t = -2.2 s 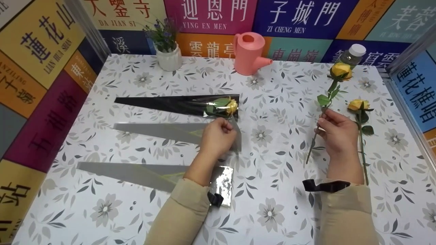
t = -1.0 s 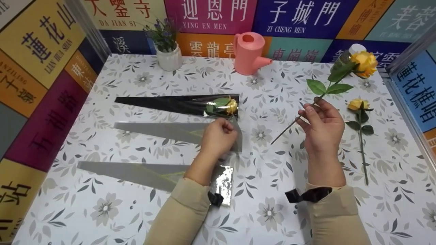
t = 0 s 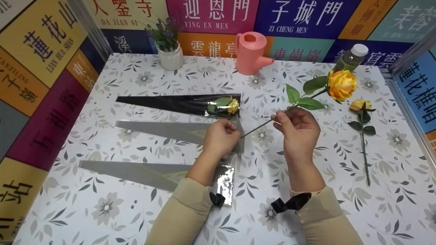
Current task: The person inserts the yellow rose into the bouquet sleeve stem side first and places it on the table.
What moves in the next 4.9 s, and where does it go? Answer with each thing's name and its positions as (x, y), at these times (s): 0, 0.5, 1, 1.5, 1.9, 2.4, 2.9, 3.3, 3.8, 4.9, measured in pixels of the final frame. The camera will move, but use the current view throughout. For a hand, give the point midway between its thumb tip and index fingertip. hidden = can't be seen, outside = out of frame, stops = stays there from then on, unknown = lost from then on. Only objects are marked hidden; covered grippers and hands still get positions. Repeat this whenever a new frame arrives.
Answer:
yellow rose: (296, 105) (286, 111) (273, 116) (267, 121) (267, 121) (266, 120) (262, 123) (260, 123) (257, 123) hidden
right hand: (285, 109) (276, 113) (264, 117) (257, 122) (259, 120) (263, 119) (259, 121) (258, 122) (262, 121) unknown

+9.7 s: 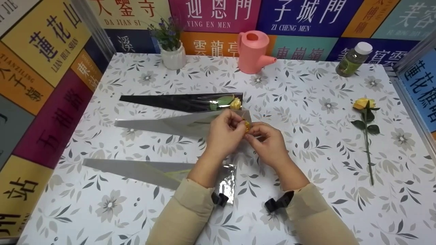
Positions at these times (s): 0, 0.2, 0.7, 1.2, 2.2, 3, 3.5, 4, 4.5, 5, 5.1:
yellow rose: (245, 126) (244, 129) (228, 127) (219, 134) stops
gray bouquet sleeve: (163, 174) (163, 174) (163, 174) (163, 174) (159, 176) (161, 175) (165, 172) (164, 193) (164, 178) stops
left hand: (247, 119) (245, 118) (240, 124) (238, 125) (231, 172) (225, 176) (230, 161) (221, 197) (230, 171) stops
right hand: (250, 133) (248, 134) (245, 136) (243, 138) (259, 137) (264, 146) (258, 155) (253, 159) (257, 155) (255, 157) (254, 161)

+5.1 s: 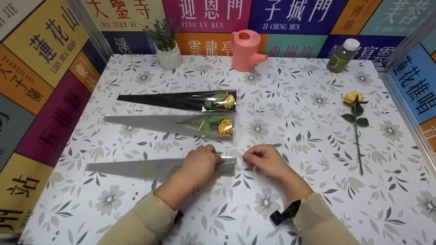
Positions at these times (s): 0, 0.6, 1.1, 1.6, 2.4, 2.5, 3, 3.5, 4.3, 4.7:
yellow rose: (356, 126) (356, 126) (356, 126) (356, 126) (356, 126) (356, 126) (356, 126) (355, 125) (351, 107) (338, 97)
gray bouquet sleeve: (162, 169) (178, 152) (182, 152) (181, 164) (177, 174) (177, 169) stops
left hand: (226, 166) (243, 148) (249, 146) (242, 143) (241, 148) (241, 149) (241, 149) (244, 148) stops
right hand: (248, 154) (248, 153) (247, 159) (251, 158) (252, 151) (253, 151) (334, 120) (363, 132) (348, 116) (328, 112)

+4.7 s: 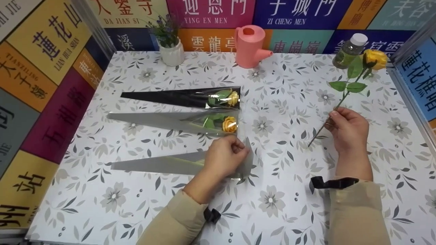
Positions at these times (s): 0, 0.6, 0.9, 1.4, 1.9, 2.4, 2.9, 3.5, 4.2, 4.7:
yellow rose: (345, 93) (311, 90) (297, 97) (276, 108) (270, 117) (279, 124) (274, 129) (268, 132) (264, 136) (258, 139)
right hand: (334, 108) (300, 108) (287, 114) (269, 124) (263, 126) (269, 128) (266, 132) (262, 134) (266, 135) (261, 138)

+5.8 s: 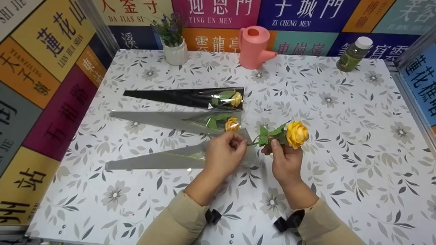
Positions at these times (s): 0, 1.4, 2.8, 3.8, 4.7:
yellow rose: (264, 138) (252, 137) (245, 138) (248, 142) (248, 145)
gray bouquet sleeve: (179, 159) (176, 157) (177, 152) (179, 148) (181, 148)
right hand: (276, 136) (293, 126) (276, 134) (264, 141) (256, 142)

